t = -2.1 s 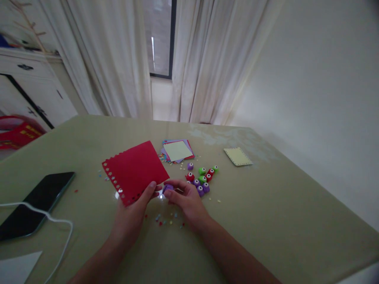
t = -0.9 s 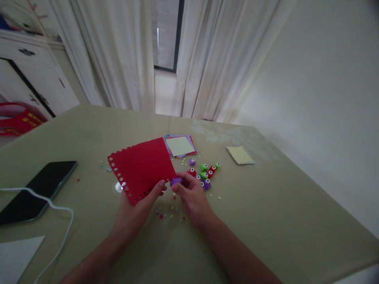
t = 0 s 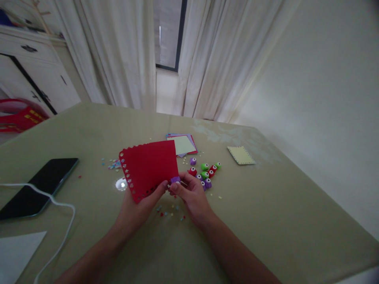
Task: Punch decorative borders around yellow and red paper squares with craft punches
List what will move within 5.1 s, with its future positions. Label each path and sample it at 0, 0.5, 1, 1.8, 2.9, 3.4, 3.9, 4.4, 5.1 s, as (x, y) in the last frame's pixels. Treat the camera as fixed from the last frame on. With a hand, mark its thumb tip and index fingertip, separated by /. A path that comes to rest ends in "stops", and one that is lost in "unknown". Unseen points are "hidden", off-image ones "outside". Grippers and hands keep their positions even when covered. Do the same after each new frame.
red paper square: (150, 168) (151, 168) (152, 168) (121, 147) (151, 149) (158, 157) (164, 157) (165, 165) (157, 158)
purple craft punch: (175, 181) (176, 182) (177, 182) (181, 177) (184, 178) stops
green craft punch: hidden hidden hidden (157, 156) (174, 180) (177, 177) (175, 181) stops
left hand: (167, 180)/(164, 174) (166, 181)/(165, 174) (168, 181)/(167, 178) (134, 164)/(133, 163) (161, 172)/(159, 172) (167, 177)/(164, 176) (170, 182)/(168, 182) (172, 184)/(170, 186) (165, 176)/(163, 176)
right hand: (169, 185)/(171, 180) (171, 183)/(172, 180) (171, 183)/(172, 183) (178, 178)/(175, 170) (172, 178)/(171, 170) (169, 182)/(176, 172) (166, 189)/(171, 181) (170, 187)/(170, 179) (168, 189)/(172, 177)

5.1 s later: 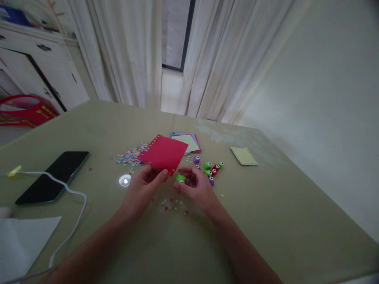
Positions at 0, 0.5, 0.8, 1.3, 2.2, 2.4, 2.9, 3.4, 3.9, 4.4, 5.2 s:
red paper square: (163, 154) (160, 145) (118, 132) (136, 134) (163, 156) (164, 156) (171, 159) (171, 159) (172, 160) (158, 152) (107, 145)
purple craft punch: (142, 159) (142, 159) (142, 159) (161, 188) (186, 173) (186, 174) (187, 175) (185, 177) (185, 177) (185, 177) (175, 179)
left hand: (171, 172)/(168, 172) (162, 164)/(160, 163) (134, 150)/(133, 152) (141, 153)/(140, 158) (175, 174)/(172, 178) (175, 175)/(172, 179) (178, 180)/(175, 182) (178, 181)/(177, 182) (179, 181)/(178, 183) (170, 171)/(167, 175) (134, 154)/(131, 156)
right hand: (173, 185)/(177, 173) (179, 178)/(178, 169) (158, 171)/(155, 160) (162, 188)/(158, 179) (181, 173)/(180, 170) (183, 171)/(181, 171) (182, 172)/(183, 171) (181, 173)/(180, 174) (180, 173)/(180, 174) (176, 177)/(180, 174) (175, 179)/(173, 170)

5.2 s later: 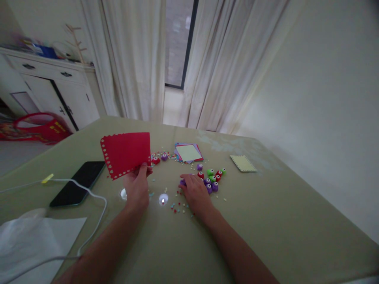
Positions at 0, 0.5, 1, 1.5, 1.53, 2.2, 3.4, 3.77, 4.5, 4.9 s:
red paper square: (127, 154) (126, 153) (136, 147) (163, 154) (164, 154) (175, 161) (181, 168) (182, 169) (181, 177) (178, 168)
red craft punch: (156, 160) (156, 160) (168, 172) (186, 188) (185, 188) (191, 182) (194, 186) (193, 187) stops
left hand: (148, 162)/(145, 163) (145, 162)/(142, 164) (148, 163)/(148, 167) (171, 171)/(170, 174) (173, 172)/(172, 174) (187, 183)/(181, 184) (186, 189)/(186, 191) (186, 189)/(186, 192) (184, 190)/(185, 187) (186, 186)/(185, 188)
right hand: (182, 184)/(179, 176) (179, 186)/(174, 181) (157, 164)/(153, 160) (181, 193)/(186, 186) (181, 194)/(187, 186) (189, 184)/(189, 178) (190, 183)/(188, 183) (189, 184)/(189, 185) (187, 186)/(190, 188) (188, 184)/(188, 185)

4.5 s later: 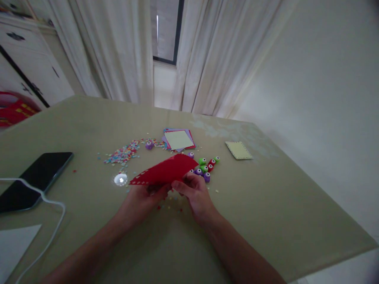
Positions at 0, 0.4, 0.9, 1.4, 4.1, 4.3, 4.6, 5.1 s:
red paper square: (166, 170) (162, 159) (155, 156) (165, 161) (189, 210) (187, 205) (176, 210) (158, 216)
red craft punch: (177, 185) (178, 185) (176, 181) (189, 182) hidden hidden (189, 185) (191, 186)
left hand: (169, 185)/(170, 181) (170, 182)/(170, 183) (163, 172)/(159, 175) (170, 180)/(168, 177) (166, 183)/(168, 183) (166, 181)/(167, 182) (165, 182)/(168, 182) (167, 185)/(171, 182)
right hand: (171, 183)/(175, 184) (171, 181)/(173, 180) (170, 183)/(171, 175) (174, 179)/(175, 180) unknown

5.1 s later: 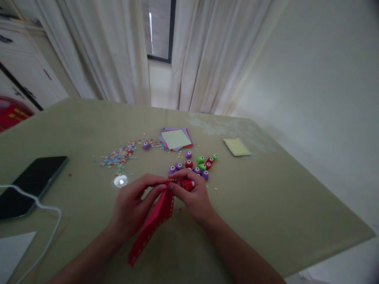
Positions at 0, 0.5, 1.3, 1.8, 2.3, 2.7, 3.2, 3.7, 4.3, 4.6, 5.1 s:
red paper square: (155, 217) (152, 216) (157, 225) (155, 227) (159, 181) (163, 161) (150, 153) (142, 147) (111, 138) (115, 139) (114, 139)
red craft punch: (188, 185) (189, 185) (186, 189) (186, 189) (191, 182) (193, 179) (190, 170) (176, 178) (177, 185) (177, 190) (176, 189)
left hand: (164, 185)/(168, 182) (165, 191)/(167, 182) (166, 195)/(169, 190) (163, 192)/(166, 185) (158, 174)/(157, 172) (162, 174)/(159, 174) (143, 164)/(143, 167) (133, 160)/(132, 162) (108, 153)/(109, 157) (111, 154)/(112, 158) (105, 151)/(107, 156)
right hand: (166, 184)/(169, 180) (168, 184)/(171, 182) (168, 192)/(172, 192) (168, 192)/(173, 194) (185, 167)/(188, 174) (188, 163)/(188, 173) (181, 172)/(183, 166) (174, 180)/(173, 174) (178, 191)/(172, 179) (176, 189)/(172, 190) (157, 172)/(158, 169)

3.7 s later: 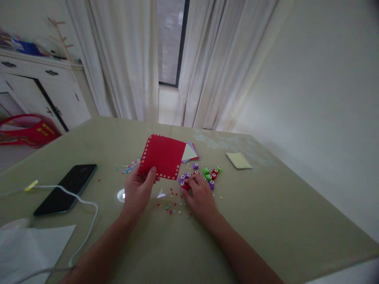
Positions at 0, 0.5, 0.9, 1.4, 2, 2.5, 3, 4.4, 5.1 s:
red paper square: (162, 157) (139, 149) (142, 151) (141, 150) (154, 164) (162, 174) (170, 172) (173, 173) (176, 174)
red craft punch: (186, 186) (187, 192) (188, 196) (186, 195) stops
purple craft punch: (161, 157) (161, 157) (161, 157) (161, 157) (174, 173) (190, 194) (196, 182) (192, 186) (191, 187)
left hand: (156, 167)/(153, 169) (137, 161)/(136, 165) (139, 162)/(138, 165) (134, 160)/(134, 164) (150, 160)/(150, 161) (162, 172)/(159, 177) (179, 183)/(175, 185) (180, 181)/(177, 190) (181, 181)/(177, 194)
right hand: (184, 188)/(183, 183) (187, 198)/(182, 187) (186, 196)/(183, 197) (171, 180)/(171, 177) (171, 179)/(169, 170) (184, 201)/(183, 192) (189, 188)/(190, 179) (187, 192)/(187, 185) (185, 194)/(187, 187)

